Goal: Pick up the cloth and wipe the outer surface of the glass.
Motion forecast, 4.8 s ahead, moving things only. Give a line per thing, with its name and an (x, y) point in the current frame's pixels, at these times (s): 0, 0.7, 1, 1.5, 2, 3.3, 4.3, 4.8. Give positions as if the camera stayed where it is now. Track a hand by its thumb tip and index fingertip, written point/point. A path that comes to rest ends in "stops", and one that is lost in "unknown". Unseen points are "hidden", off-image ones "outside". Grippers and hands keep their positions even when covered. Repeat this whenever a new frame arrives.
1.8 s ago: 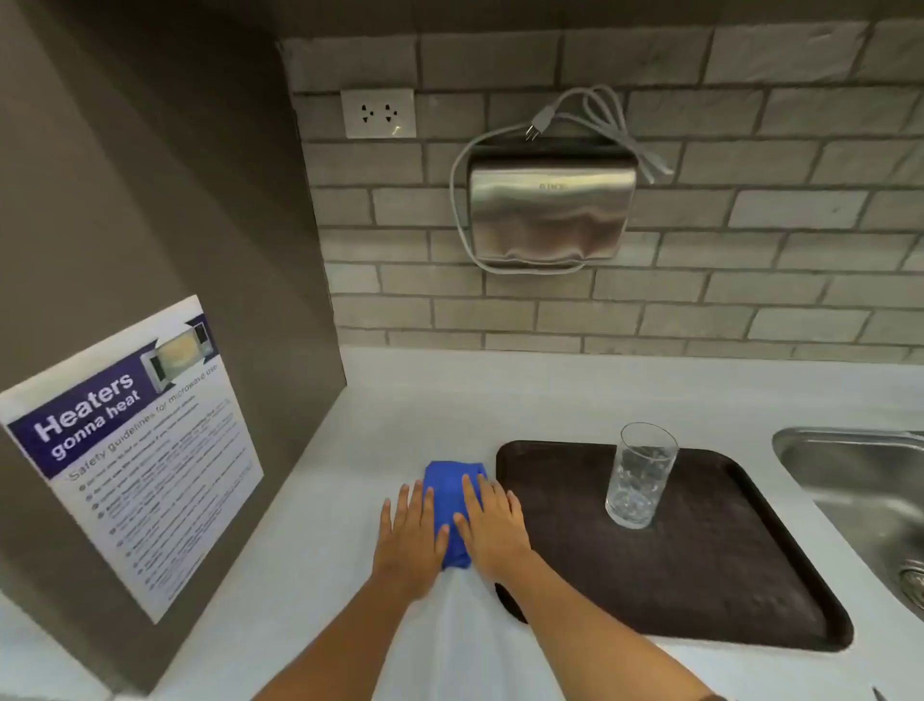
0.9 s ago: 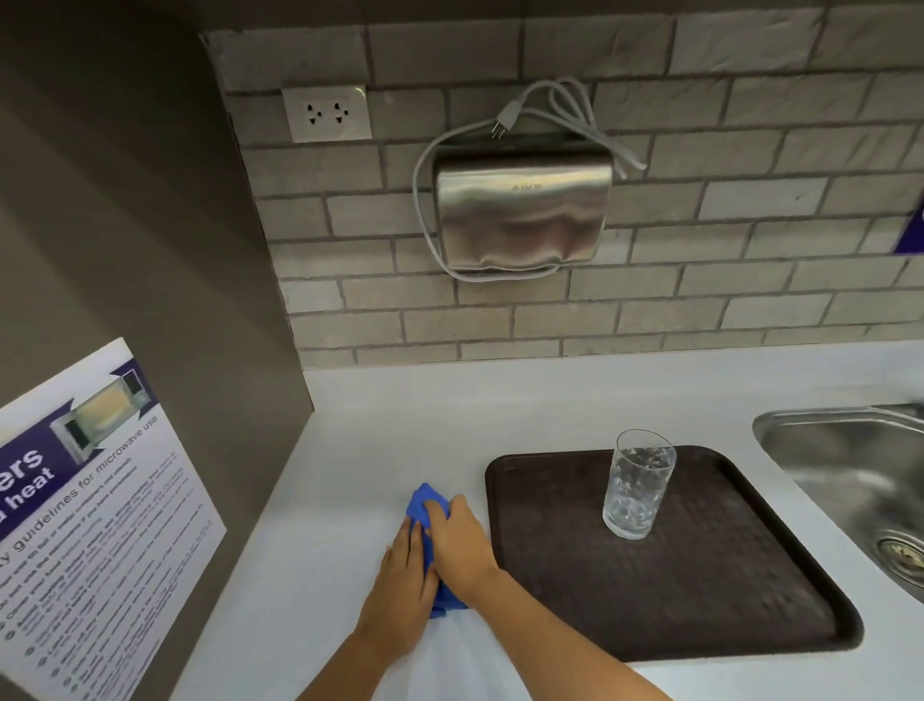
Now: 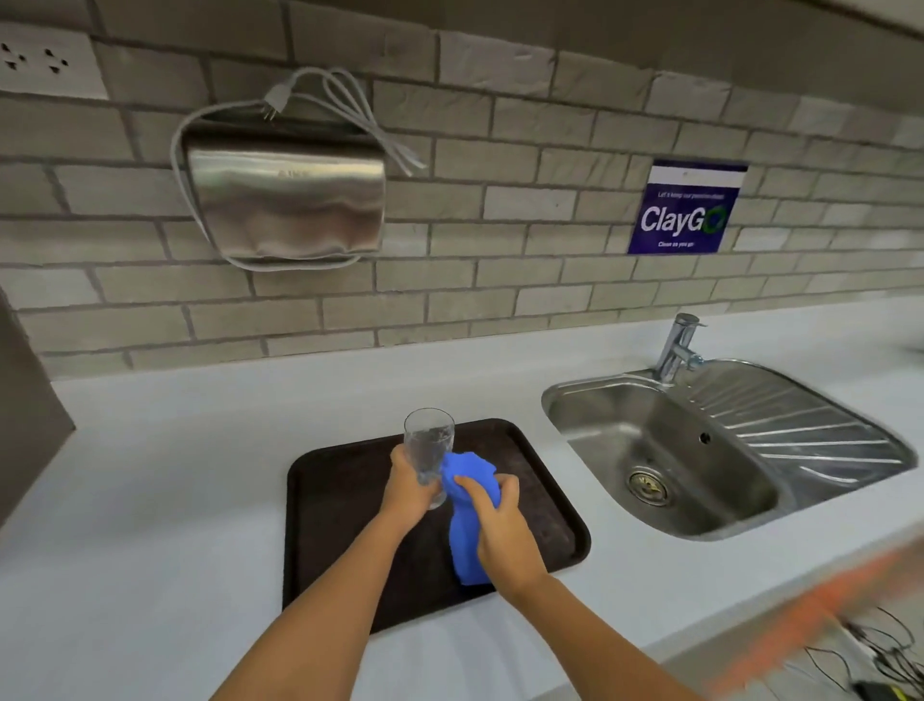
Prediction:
blue cloth: (469, 513) (401, 484) (354, 496) (335, 501) (346, 485) (336, 468) (373, 474) (372, 473)
clear drinking glass: (429, 455) (369, 474) (327, 473) (307, 471) hidden (323, 449) (339, 458) (344, 463)
left hand: (444, 482)/(414, 454) (383, 463)/(374, 464) (337, 470)/(348, 473) (305, 464)/(330, 465) unknown
right hand: (450, 509)/(462, 502) (388, 493)/(392, 456) (322, 479)/(331, 455) (337, 457)/(331, 433) (346, 453)/(340, 419) (338, 433)/(327, 391) (357, 434)/(357, 401) (352, 452)/(351, 411)

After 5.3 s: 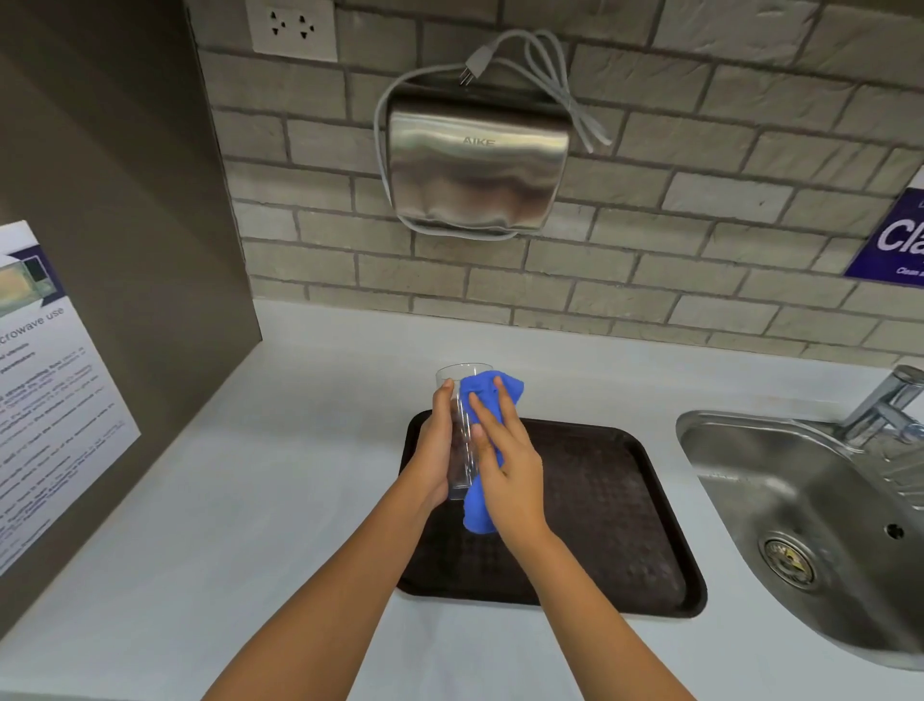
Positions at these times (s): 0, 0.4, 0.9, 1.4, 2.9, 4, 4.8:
blue cloth: (488, 451) (497, 457) (497, 452) (502, 449) (516, 443) (520, 429) (517, 456)
clear drinking glass: (463, 431) (473, 425) (473, 434) (476, 428) (494, 404) (491, 418) (493, 413)
left hand: (453, 384)/(493, 404) (453, 379)/(485, 394) (483, 393)/(491, 393) (473, 378)/(506, 394) (493, 365)/(516, 383) (490, 362)/(521, 383) (472, 361)/(499, 377)
right hand: (474, 425)/(470, 390) (499, 409)/(505, 377) (490, 423)/(496, 383) (495, 418)/(497, 383) (527, 381)/(510, 374) (521, 392)/(524, 359) (522, 387)/(523, 371)

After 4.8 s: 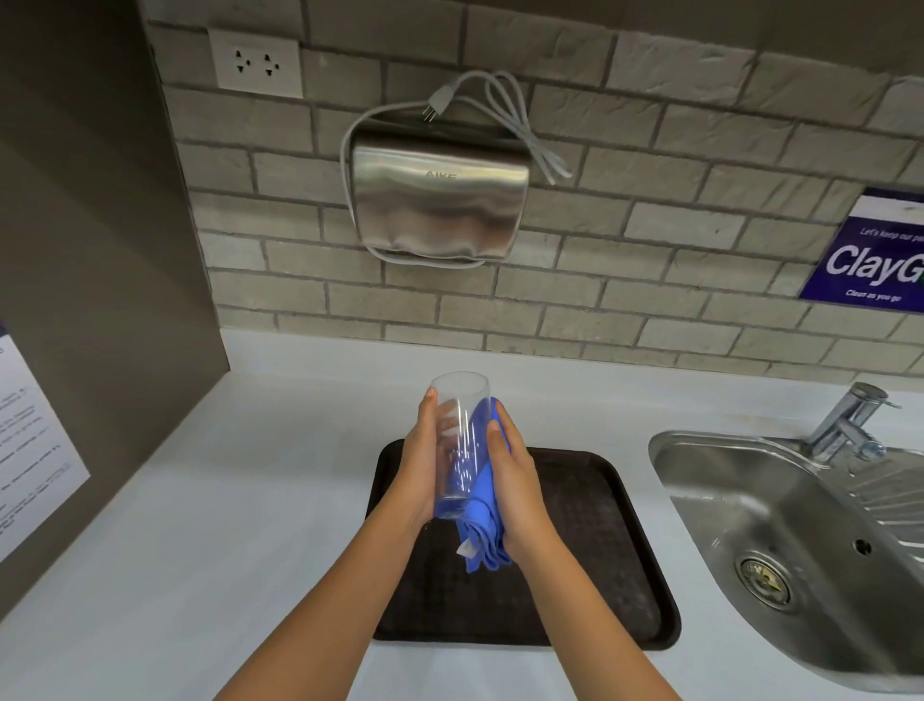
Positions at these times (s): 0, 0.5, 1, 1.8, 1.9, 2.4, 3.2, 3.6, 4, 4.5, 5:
blue cloth: (484, 489) (473, 472) (475, 466) (477, 476) (472, 468) (472, 463) (484, 490) (491, 470) (472, 471) (495, 475) (482, 494)
clear drinking glass: (461, 444) (457, 447) (449, 447) (461, 450) (456, 453) (450, 453) (468, 449) (462, 466) (455, 451) (465, 444) (470, 439)
left hand: (437, 392)/(466, 406) (467, 414)/(484, 416) (450, 401)/(483, 410) (469, 420)/(467, 410) (474, 426)/(479, 417) (449, 402)/(492, 417) (480, 417)/(453, 400) (465, 416)/(492, 428) (455, 404)/(492, 423) (441, 395)/(487, 400) (487, 413)/(462, 403)
right hand: (487, 418)/(489, 401) (457, 453)/(467, 408) (469, 429)/(469, 391) (487, 437)/(498, 400) (465, 446)/(476, 403) (456, 436)/(456, 391) (504, 432)/(507, 406) (493, 423)/(496, 392) (456, 450)/(452, 407) (503, 413)/(502, 394) (500, 446)/(512, 420)

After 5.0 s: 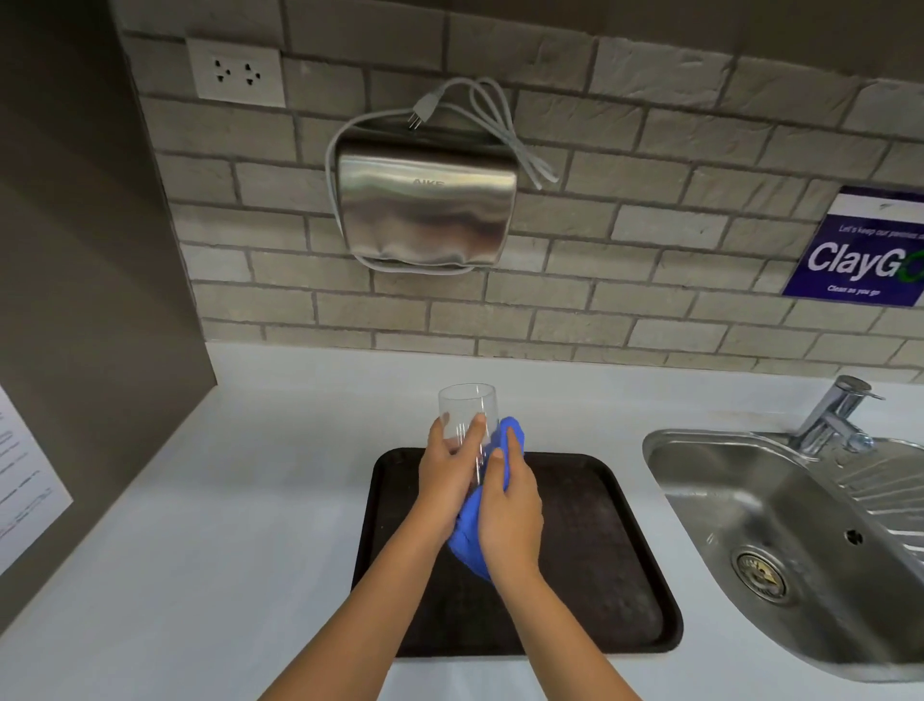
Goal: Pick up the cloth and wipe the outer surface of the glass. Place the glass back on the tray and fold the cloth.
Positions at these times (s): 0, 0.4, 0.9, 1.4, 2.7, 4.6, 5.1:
blue cloth: (481, 503) (483, 477) (485, 478) (472, 502) hidden (306, 546) (292, 554)
clear drinking glass: (466, 447) (455, 467) (456, 454) (456, 445) (416, 452) (483, 491) (483, 491)
left hand: (483, 420)/(457, 411) (459, 425)/(486, 444) (448, 411)/(486, 426) (455, 416)/(455, 424) (388, 427)/(410, 434) unknown
right hand: (497, 453)/(508, 426) (488, 428)/(493, 402) (491, 422)/(487, 400) (491, 444)/(495, 419) unknown

